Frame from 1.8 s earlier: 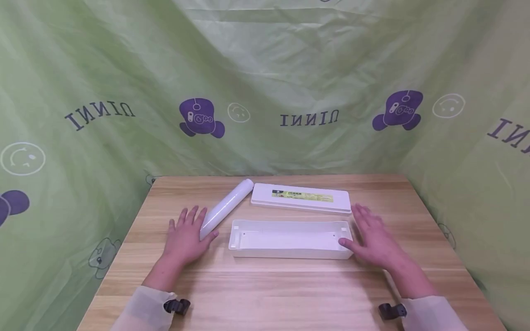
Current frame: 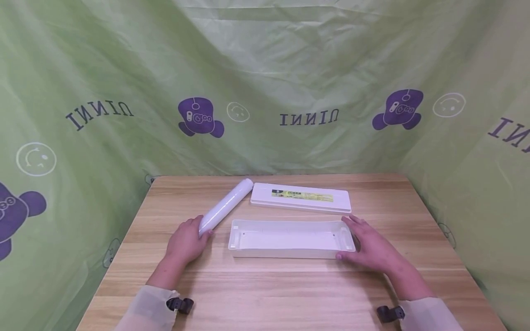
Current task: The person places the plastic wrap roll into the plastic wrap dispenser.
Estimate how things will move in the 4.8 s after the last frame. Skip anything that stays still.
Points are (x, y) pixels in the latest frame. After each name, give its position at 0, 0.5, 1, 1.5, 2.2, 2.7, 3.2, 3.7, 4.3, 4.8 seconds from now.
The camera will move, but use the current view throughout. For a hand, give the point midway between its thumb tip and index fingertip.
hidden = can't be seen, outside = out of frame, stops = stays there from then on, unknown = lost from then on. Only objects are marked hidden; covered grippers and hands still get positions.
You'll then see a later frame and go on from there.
plastic wrap roll: (226, 207) (225, 206) (224, 204) (225, 199) (230, 198) (235, 200) (242, 203) (247, 206) (255, 209) (261, 213)
left hand: (204, 225) (202, 226) (201, 222) (202, 218) (205, 216) (209, 217) (215, 219) (220, 221) (226, 223) (232, 225)

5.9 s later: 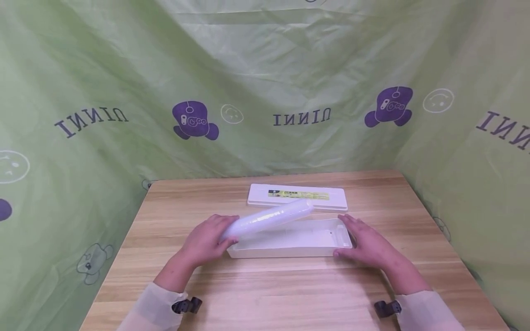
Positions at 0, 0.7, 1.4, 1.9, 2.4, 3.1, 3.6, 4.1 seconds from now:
plastic wrap roll: (267, 220) (274, 223) (280, 226) (285, 227) (288, 229) (290, 233) stops
left hand: (238, 229) (244, 232) (250, 232) (255, 233) (258, 234) (262, 236) (267, 237) (269, 237)

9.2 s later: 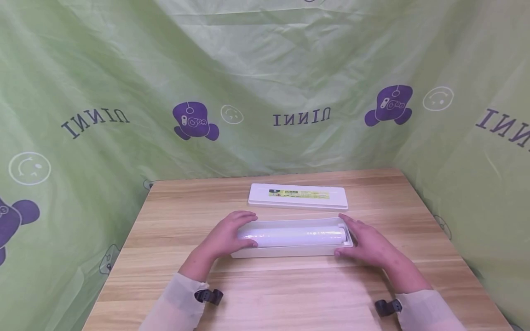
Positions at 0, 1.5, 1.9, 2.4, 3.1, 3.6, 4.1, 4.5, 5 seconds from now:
left hand: (257, 232) (240, 235) stops

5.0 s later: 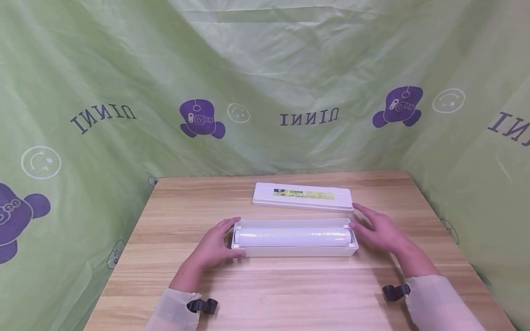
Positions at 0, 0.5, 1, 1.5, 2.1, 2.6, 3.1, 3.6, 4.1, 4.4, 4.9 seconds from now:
right hand: (354, 214) (356, 208) (354, 204) (350, 202) (347, 199) (345, 199) (342, 199) (340, 200) (339, 201) (340, 202) (344, 200)

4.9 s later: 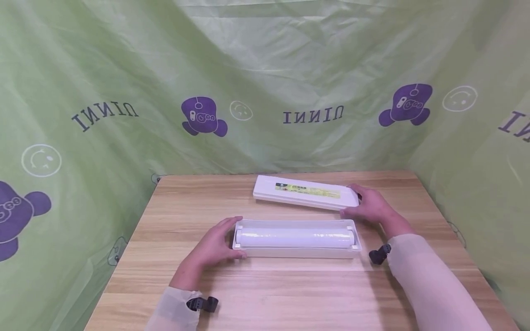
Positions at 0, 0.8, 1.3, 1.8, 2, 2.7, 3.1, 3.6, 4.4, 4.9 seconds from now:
white dispenser lid with label: (306, 192) (305, 193) (301, 195) (298, 198) (296, 199) (296, 206) (296, 209) (295, 215) (296, 222) (297, 226)
left hand: (243, 237) (239, 214) (242, 206) (244, 203) (244, 202) (245, 206) (245, 210) (243, 216) (245, 226) (244, 231)
right hand: (347, 199) (348, 199) (347, 200) (343, 202) (343, 204) (343, 210) (343, 213) (343, 218) (345, 226) (345, 229)

